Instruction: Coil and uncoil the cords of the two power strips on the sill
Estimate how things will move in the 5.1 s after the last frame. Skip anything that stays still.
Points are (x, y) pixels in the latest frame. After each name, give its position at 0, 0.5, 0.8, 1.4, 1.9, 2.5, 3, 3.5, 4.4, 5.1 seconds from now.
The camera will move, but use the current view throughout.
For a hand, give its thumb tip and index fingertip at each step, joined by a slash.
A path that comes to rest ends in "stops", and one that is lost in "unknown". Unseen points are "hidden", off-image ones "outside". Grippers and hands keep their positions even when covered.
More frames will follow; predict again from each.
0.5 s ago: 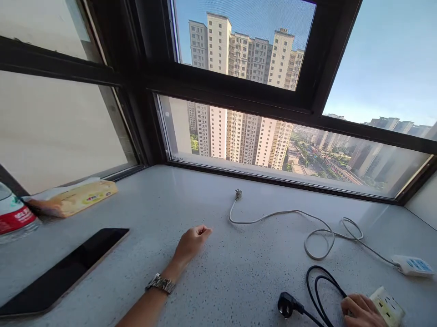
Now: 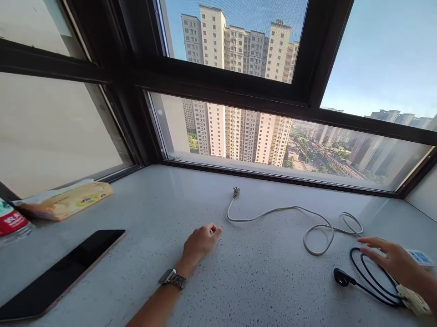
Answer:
white and blue power strip with grey cord: (420, 258) (411, 261) (407, 257) (404, 253) (400, 248) (392, 245) (389, 249) (385, 242) (343, 233) (337, 239)
left hand: (223, 225)/(216, 235) (241, 206)/(237, 211) (245, 191)/(240, 198) (252, 193)/(251, 199) (253, 188)/(247, 201) (131, 188)/(127, 192) (277, 194)/(269, 208) (233, 172)/(232, 196) (267, 190)/(260, 208) (209, 178)/(206, 176)
right hand: (360, 254)/(354, 247) (290, 209)/(289, 213) (252, 224)/(255, 226) (308, 190)/(307, 192) (245, 228)/(252, 205) (266, 243)/(273, 243) (280, 200)/(270, 199) (247, 221)/(250, 210) (288, 200)/(277, 200) (271, 227)/(279, 233)

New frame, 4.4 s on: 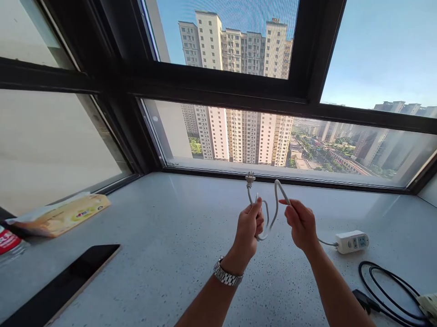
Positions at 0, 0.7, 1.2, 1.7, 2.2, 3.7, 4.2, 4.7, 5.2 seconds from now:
cream power strip with black cord: (429, 305) (429, 305) (429, 305) (429, 305) (429, 305) (429, 305) (429, 305) (429, 305) outside
white and blue power strip with grey cord: (352, 242) (345, 251) (278, 228) (278, 223) (278, 220) (292, 218) (309, 213) (383, 221) (388, 220)
left hand: (265, 196)/(258, 216) (200, 187)/(197, 185) (274, 205)/(271, 214) (260, 194)/(256, 208) (241, 202)/(234, 212) (255, 218)/(257, 225) (258, 210)/(258, 217) (258, 206)/(258, 217) (256, 238)/(244, 253)
right hand: (288, 206)/(277, 206) (273, 234)/(281, 240) (306, 192)/(302, 191) (253, 235)/(252, 231) (256, 236)/(251, 233) (254, 237)/(255, 225) (281, 226)/(282, 225) (354, 227)/(354, 225) (369, 290)/(362, 286)

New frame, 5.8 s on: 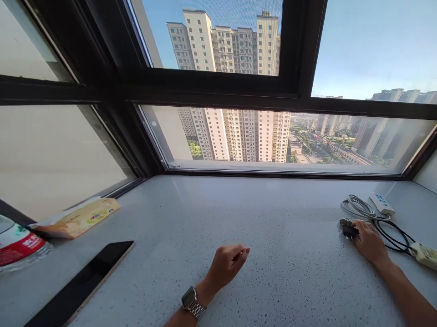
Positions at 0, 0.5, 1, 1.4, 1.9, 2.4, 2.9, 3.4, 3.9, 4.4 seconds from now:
cream power strip with black cord: (425, 256) (431, 263) outside hidden (408, 287) (389, 255) (398, 262) (414, 264) hidden (429, 281)
left hand: (246, 249)/(234, 264) (249, 249)/(237, 263) (281, 208)/(280, 208) (297, 159)/(298, 184) (205, 164)/(202, 176) (238, 197)/(231, 206) (300, 243)/(292, 200) (285, 184)/(271, 181) (295, 159)/(272, 173) (283, 195)/(267, 204)
right hand: (357, 234)/(350, 226) (366, 201)/(371, 206) unknown

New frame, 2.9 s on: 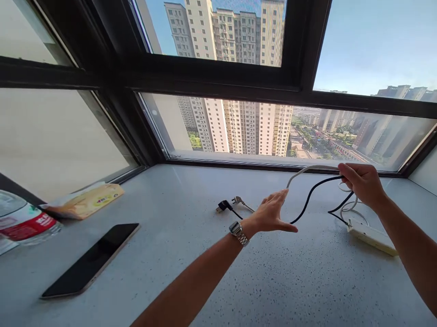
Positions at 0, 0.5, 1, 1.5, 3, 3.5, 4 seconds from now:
cream power strip with black cord: (372, 239) (369, 237) (373, 242) (385, 244) (360, 258) (368, 254) (358, 256)
white and blue power strip with grey cord: (372, 196) (371, 194) (372, 197) (368, 197) (358, 199) (360, 201) (355, 201)
left hand: (293, 230)/(288, 191) (281, 175)/(268, 172) (291, 150)/(268, 163) (279, 185)/(263, 193) (257, 247)/(275, 215) (276, 303)/(304, 239) (243, 217)/(228, 270)
right hand: (337, 166)/(345, 183) (337, 192)/(341, 194) (244, 234)/(240, 243) (331, 230)/(334, 220) (319, 232)/(335, 237) (291, 177)/(293, 181) (258, 197)/(242, 213)

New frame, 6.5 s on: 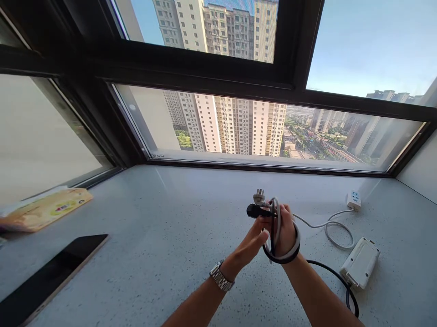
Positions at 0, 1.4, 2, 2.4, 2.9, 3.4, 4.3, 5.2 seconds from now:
cream power strip with black cord: (361, 263) (264, 269) (264, 268) (261, 277) (260, 288) (256, 270) (139, 207) (139, 207)
white and blue power strip with grey cord: (354, 201) (344, 199) (341, 200) hidden hidden hidden (169, 178) (169, 178)
left hand: (266, 231)/(274, 212) (276, 222)/(271, 204) (270, 216)/(270, 209) (279, 228)/(277, 215) (288, 259)/(281, 247) (281, 260)/(282, 246) (241, 241)/(230, 254) (249, 251)/(232, 259)
right hand: (281, 203)/(275, 207) (299, 205)/(296, 202) (338, 205)/(339, 201) (283, 248)/(274, 235) (301, 221)/(292, 226) (311, 219)/(300, 223) (298, 221)/(299, 234) (291, 229)/(298, 244)

